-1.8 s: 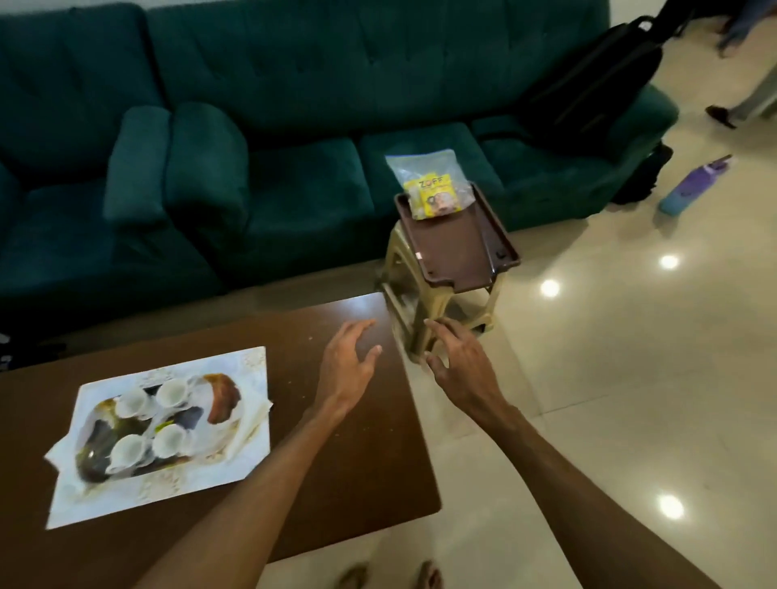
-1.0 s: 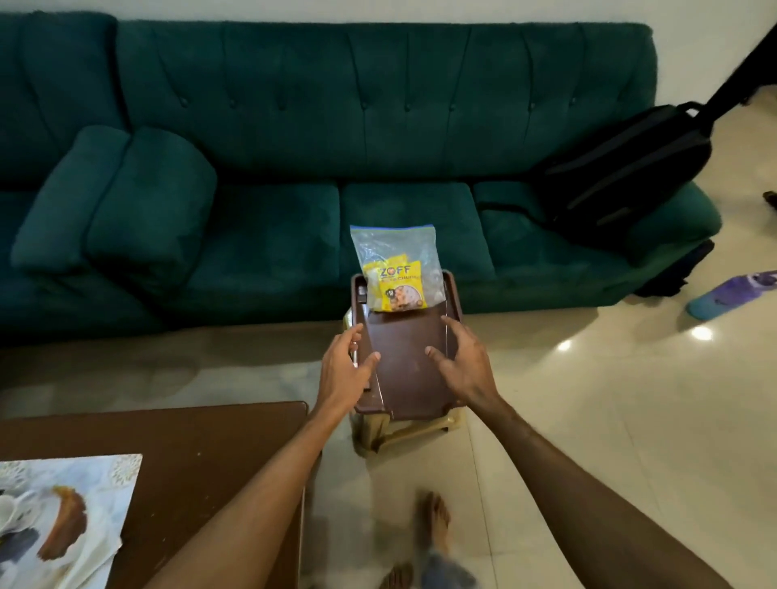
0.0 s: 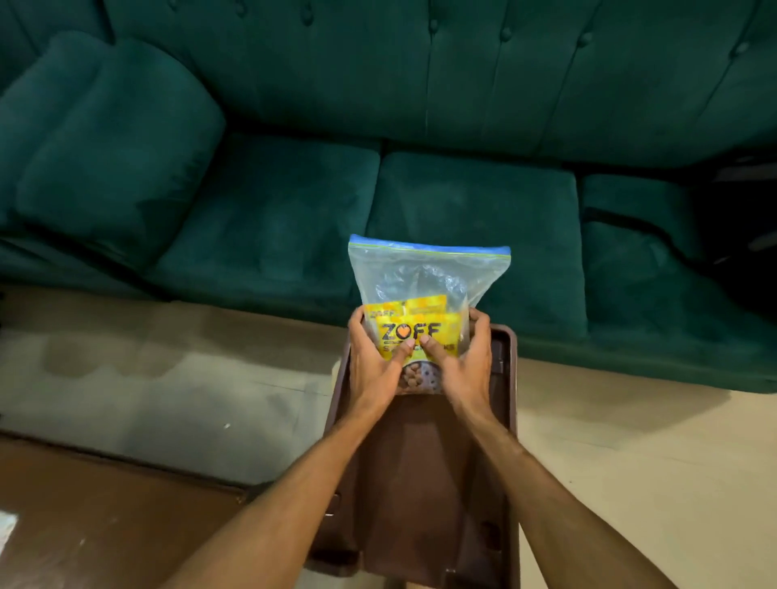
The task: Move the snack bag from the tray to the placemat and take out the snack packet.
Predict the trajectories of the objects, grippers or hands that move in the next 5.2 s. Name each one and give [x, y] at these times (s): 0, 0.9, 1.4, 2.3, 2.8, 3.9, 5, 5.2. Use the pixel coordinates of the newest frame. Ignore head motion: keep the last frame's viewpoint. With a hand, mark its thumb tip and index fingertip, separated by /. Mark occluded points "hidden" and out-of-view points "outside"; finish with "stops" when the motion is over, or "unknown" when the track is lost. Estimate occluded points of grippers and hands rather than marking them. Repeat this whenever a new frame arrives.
clear zip bag with blue seal: [420, 310] outside outside outside outside outside outside outside
yellow ZOFF snack packet: [418, 350] outside outside outside outside outside outside outside
yellow ZOFF snack packet: [403, 313] outside outside outside outside hidden hidden hidden
left hand: [411, 342]/[367, 309] outside outside outside outside outside outside outside

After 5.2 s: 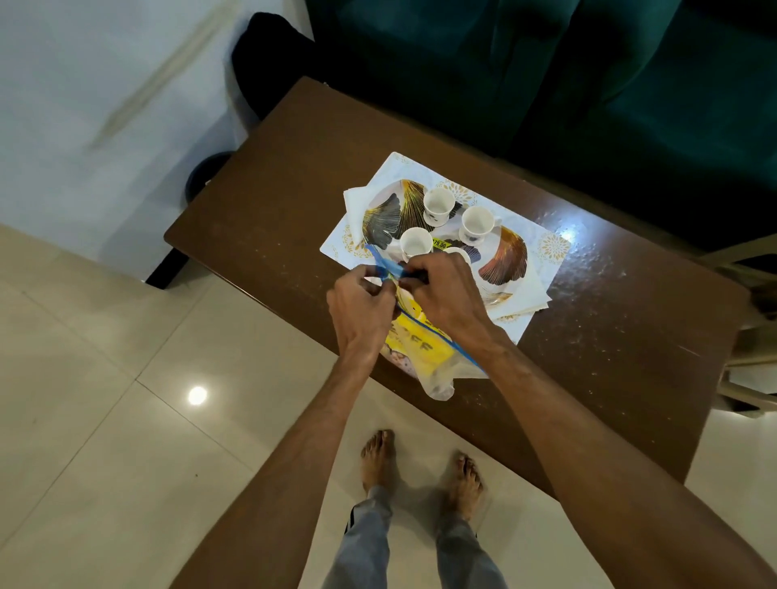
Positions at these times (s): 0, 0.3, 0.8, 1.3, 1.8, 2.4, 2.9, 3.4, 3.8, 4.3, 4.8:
clear zip bag with blue seal: [420, 330] [415, 325] [420, 323] [426, 334] [430, 324] [434, 327] [452, 323] [479, 322] [477, 321] [452, 331] [439, 337]
yellow ZOFF snack packet: [415, 342] [412, 347] [420, 340] [407, 343] [417, 342] [426, 325] [577, 279] [542, 321] [543, 330] stops
yellow ZOFF snack packet: hidden [414, 312] [424, 323] [425, 328] hidden hidden [446, 334] [467, 334] [469, 335] [442, 344] [428, 355]
left hand: [393, 281]/[390, 276] [362, 294]/[368, 284] [426, 348]/[414, 325] [371, 346]/[361, 311] [386, 341]/[377, 308] [389, 336]/[381, 305] [406, 330]/[396, 303] [431, 332]/[420, 305] [433, 331]/[419, 303] [404, 337]/[396, 303] [386, 337]/[379, 302]
right hand: [407, 281]/[404, 279] [428, 269]/[434, 259] [446, 305]/[439, 297] [490, 338]/[493, 287] [399, 329]/[416, 307] [430, 317]/[435, 306] [585, 285]/[586, 258] [550, 327]/[551, 313] [577, 333]/[589, 323] [452, 332]/[435, 309] [441, 337]/[417, 338]

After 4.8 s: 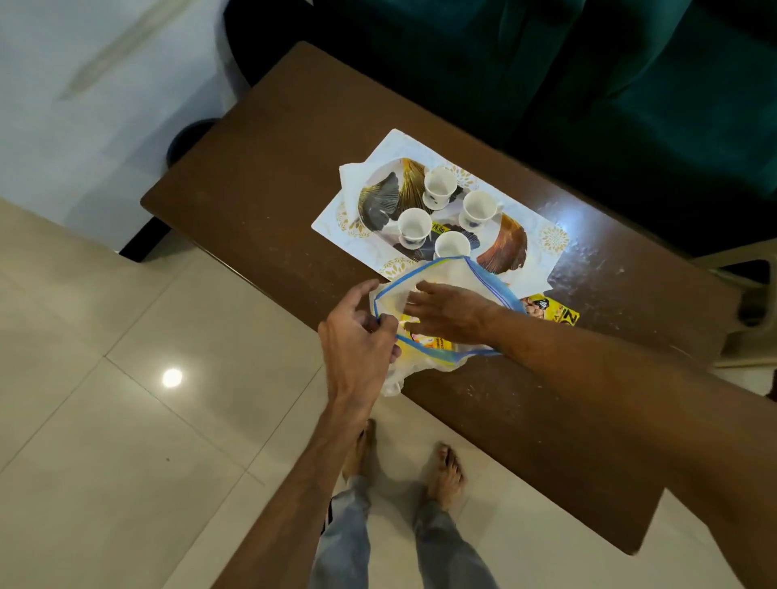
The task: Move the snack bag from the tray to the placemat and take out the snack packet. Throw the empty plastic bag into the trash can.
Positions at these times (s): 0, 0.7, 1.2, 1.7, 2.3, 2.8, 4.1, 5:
clear zip bag with blue seal: [439, 321] [406, 313] [396, 300] [310, 274] [276, 261] [304, 265] [268, 255] outside
yellow ZOFF snack packet: [425, 340] [415, 330] [395, 206] [328, 162] [329, 197] [332, 204] stops
left hand: [383, 318]/[377, 280] [358, 310]/[359, 274] [339, 295]/[341, 264] [281, 257]/[270, 234] [256, 237]/[242, 223] [283, 239]/[278, 215] [211, 231]/[207, 215] outside
right hand: [438, 323]/[412, 323] [428, 319]/[395, 314] [415, 181]/[389, 171] [337, 146]/[333, 144] [337, 183]/[340, 179] [375, 193]/[357, 175] [316, 232]/[316, 202] outside

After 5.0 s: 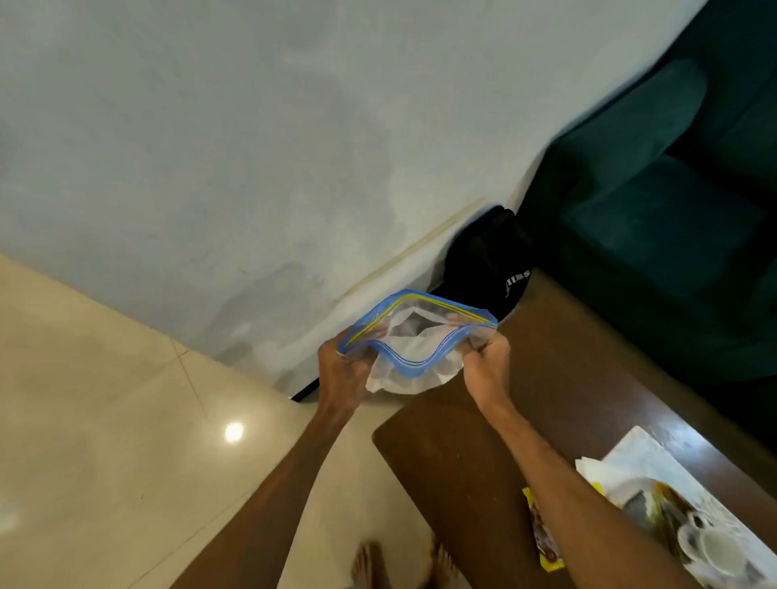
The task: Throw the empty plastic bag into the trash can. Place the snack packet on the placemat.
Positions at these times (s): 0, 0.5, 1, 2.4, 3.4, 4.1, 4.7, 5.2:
clear zip bag with blue seal: [415, 344] [405, 324] [412, 322] stops
left hand: [376, 349]/[382, 329] [372, 330]/[375, 311] [381, 328]/[365, 322] outside outside outside outside outside
right hand: [458, 341]/[451, 344] [433, 334]/[430, 330] [421, 346]/[436, 339] outside outside outside outside outside

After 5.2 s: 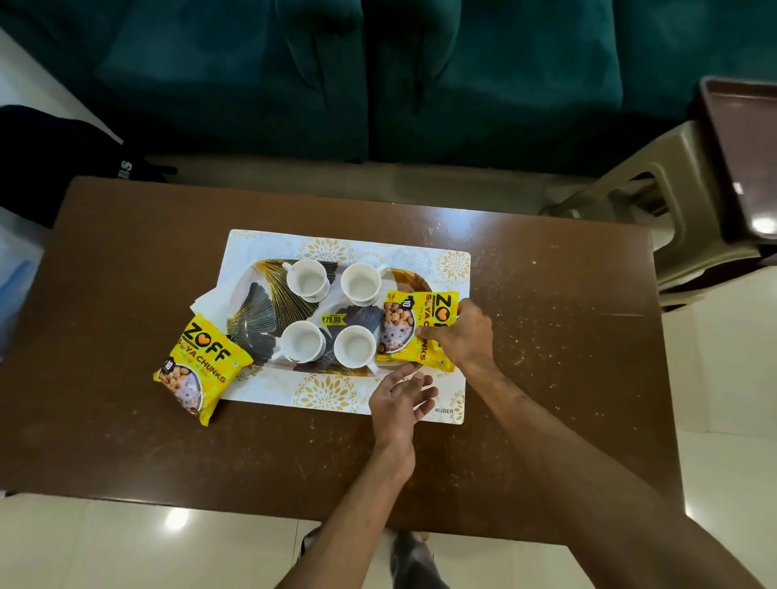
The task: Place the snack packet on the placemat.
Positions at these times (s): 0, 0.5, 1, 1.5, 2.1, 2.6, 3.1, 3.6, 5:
yellow ZOFF snack packet: [202, 368] [202, 368] [202, 368] [201, 368] [193, 340] [230, 303] [235, 304] [226, 306] [227, 313]
left hand: [422, 378]/[417, 369] [414, 383]/[408, 374] [306, 354]/[305, 337] [174, 351]/[170, 334] [172, 351]/[182, 347] [216, 322]/[223, 327] [212, 314]/[214, 316] [206, 320]/[206, 315] [311, 366]/[289, 318]
right hand: [414, 330]/[445, 318] [469, 315]/[477, 305] [343, 335]/[339, 322] [222, 376]/[245, 373] [213, 334]/[214, 325] [227, 345]/[236, 301] [237, 350]/[247, 298] [229, 349]/[243, 304] [339, 371]/[360, 324]

